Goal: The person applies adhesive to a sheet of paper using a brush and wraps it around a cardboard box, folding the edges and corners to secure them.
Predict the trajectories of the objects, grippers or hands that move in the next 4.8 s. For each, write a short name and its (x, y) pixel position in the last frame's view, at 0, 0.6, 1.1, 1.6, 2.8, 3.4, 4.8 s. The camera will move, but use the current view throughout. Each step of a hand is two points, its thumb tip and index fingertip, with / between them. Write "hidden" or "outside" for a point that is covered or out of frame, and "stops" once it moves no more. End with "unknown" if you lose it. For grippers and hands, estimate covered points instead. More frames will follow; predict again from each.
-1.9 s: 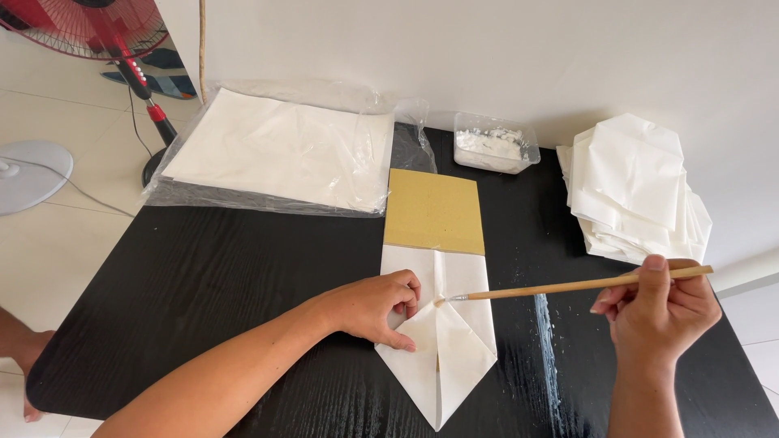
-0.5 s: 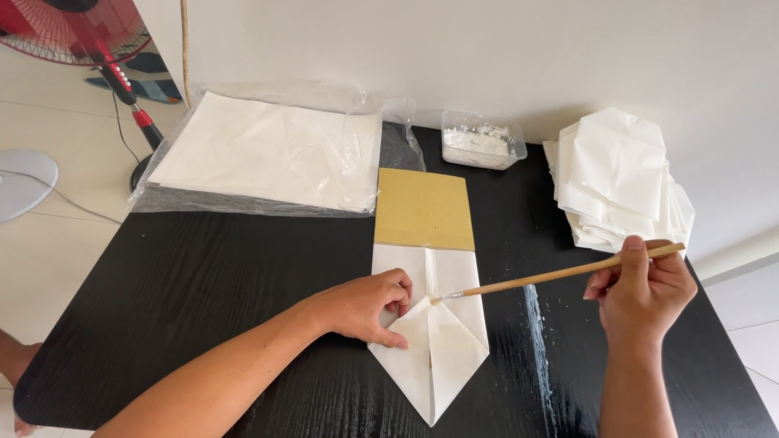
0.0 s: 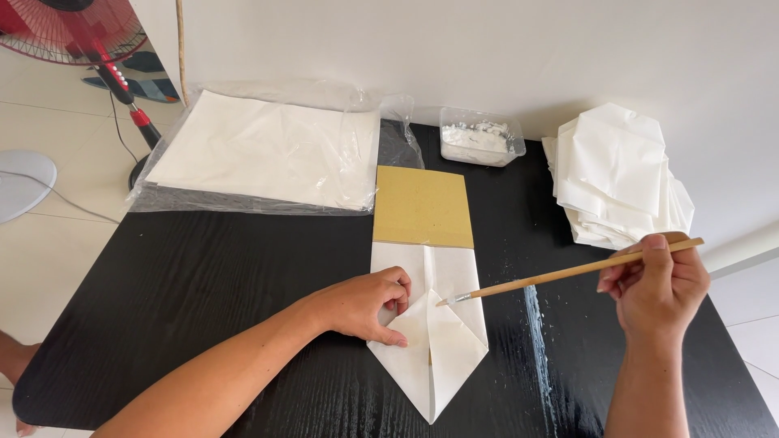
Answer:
long wooden glue brush: (570, 271) (575, 277) (573, 277) (588, 225) (568, 164) (569, 264) (562, 276)
right hand: (655, 237)/(638, 255) (657, 240)/(637, 260) (654, 239)/(636, 258) (690, 230)/(663, 235) (627, 182)/(605, 182) (655, 233)/(636, 244) (643, 258)/(628, 258)

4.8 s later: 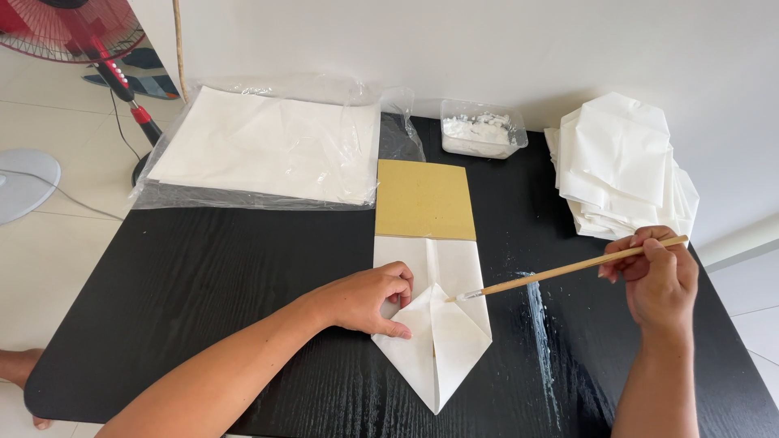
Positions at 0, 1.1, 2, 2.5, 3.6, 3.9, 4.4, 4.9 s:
long wooden glue brush: (567, 268) (557, 270) (576, 285) (561, 269) (597, 195) (557, 146) (548, 153) (548, 153)
right hand: (649, 249)/(634, 249) (638, 255)/(627, 257) (660, 260)/(650, 265) (643, 252)/(628, 258) (693, 210)/(672, 211) (605, 145)/(593, 150) (516, 257)/(525, 240) (466, 340)/(455, 320)

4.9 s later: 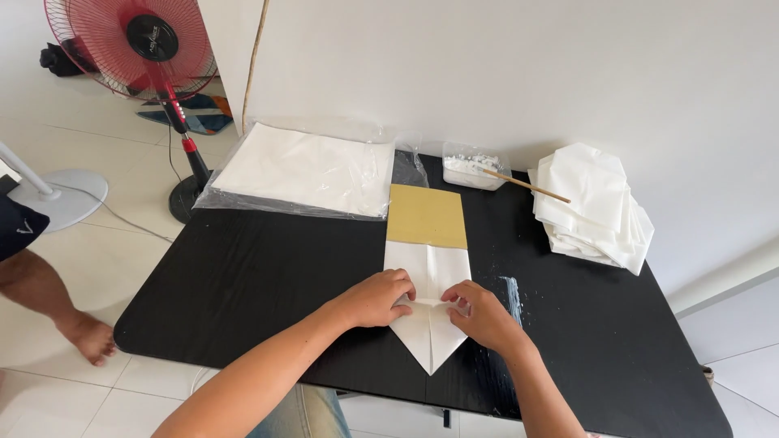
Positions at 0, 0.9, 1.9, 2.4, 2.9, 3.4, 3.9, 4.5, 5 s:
yellow cardboard wrapped in white paper: (427, 269) (426, 279) (425, 297) (435, 293) (430, 293) (426, 288) (420, 294) (434, 280) (434, 275)
left hand: (409, 313)/(407, 304) (402, 343)/(426, 322) (425, 405)/(424, 347) (432, 380)/(433, 351) (405, 417)/(411, 375) (400, 392)/(403, 379) (393, 389)/(391, 391) (416, 358)/(401, 348) (427, 340)/(405, 333)
right hand: (453, 315)/(445, 301) (450, 363)/(423, 329) (408, 416)/(413, 368) (410, 412)/(405, 387) (404, 403)/(400, 384) (429, 401)/(420, 377) (433, 390)/(430, 383) (438, 365)/(449, 368) (438, 365)/(446, 358)

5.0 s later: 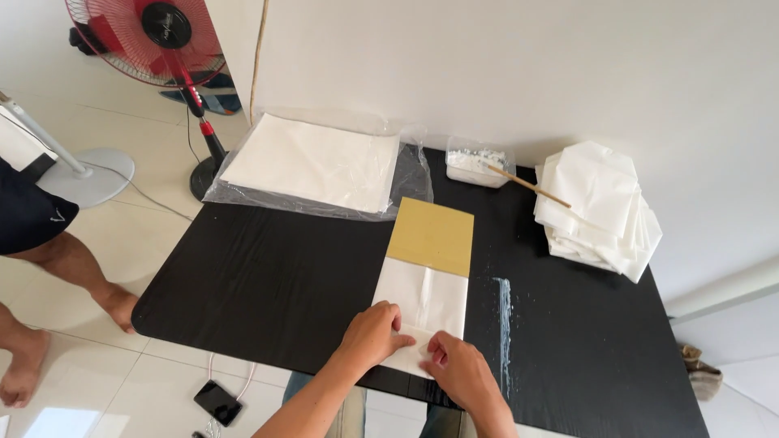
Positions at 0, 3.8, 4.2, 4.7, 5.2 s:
long wooden glue brush: (527, 185) (544, 186) (548, 363) (522, 411) (537, 426)
yellow cardboard wrapped in white paper: (425, 279) hidden (418, 297) (416, 292) (418, 288)
right hand: (424, 365)/(432, 358) (587, 181)/(565, 191) (610, 344)/(575, 355) (557, 402)/(533, 413) (576, 415)/(553, 425)

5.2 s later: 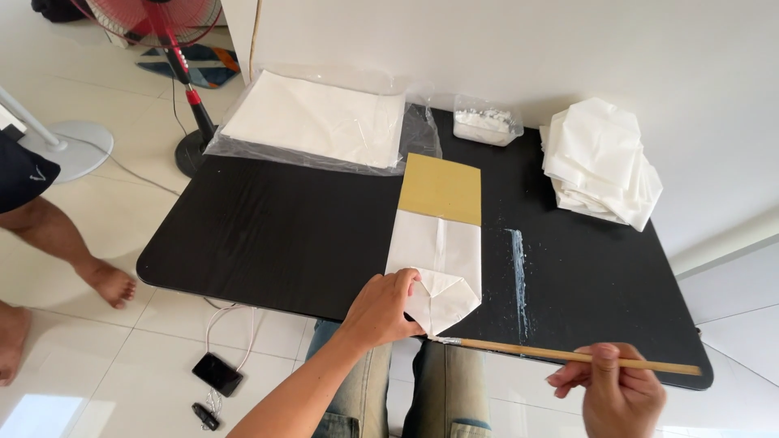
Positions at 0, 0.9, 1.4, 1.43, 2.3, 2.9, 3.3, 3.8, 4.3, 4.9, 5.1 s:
long wooden glue brush: (565, 355) (560, 340) (549, 356) (548, 357) (559, 339) (515, 299) (544, 305) (531, 307) (522, 306) (550, 301) (543, 307)
right hand: (606, 340)/(581, 354) (598, 329)/(576, 345) (589, 341)/(568, 358) (589, 343)/(568, 359) (592, 313)/(568, 337) (541, 277)/(524, 302) (566, 279)/(550, 305) (554, 285)/(537, 314) (552, 288)/(532, 309) (577, 279)/(557, 308) (564, 285)/(546, 314)

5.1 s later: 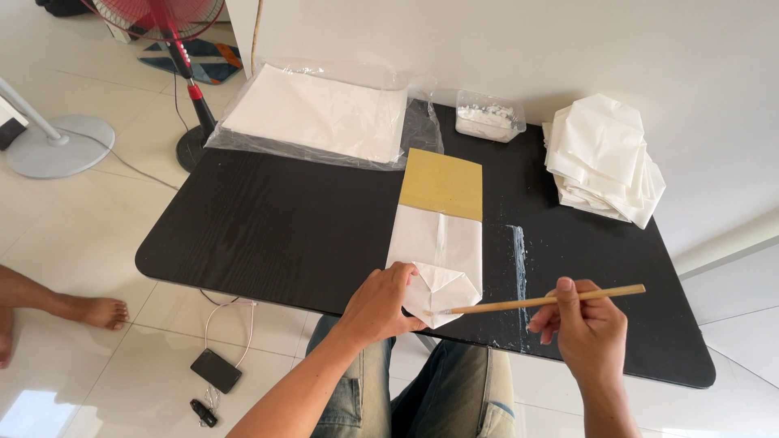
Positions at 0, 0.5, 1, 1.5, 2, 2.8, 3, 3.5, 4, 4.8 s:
long wooden glue brush: (543, 301) (565, 330) (553, 317) (544, 320) (554, 329) (570, 340) (551, 340) (579, 349) (562, 349) (580, 320)
left hand: (423, 328)/(414, 278) (422, 326)/(414, 279) (425, 329)/(415, 279) (430, 333)/(418, 274) (444, 338)/(420, 272) (443, 337)/(431, 272) stops
right hand: (565, 278)/(546, 307) (604, 311)/(579, 329) (587, 296)/(563, 317) (576, 302)/(551, 323) (590, 316)/(564, 333) (610, 336)/(588, 345) (586, 334)/(564, 349) (621, 339)/(596, 353) (599, 341)/(575, 356) (620, 305)/(598, 325)

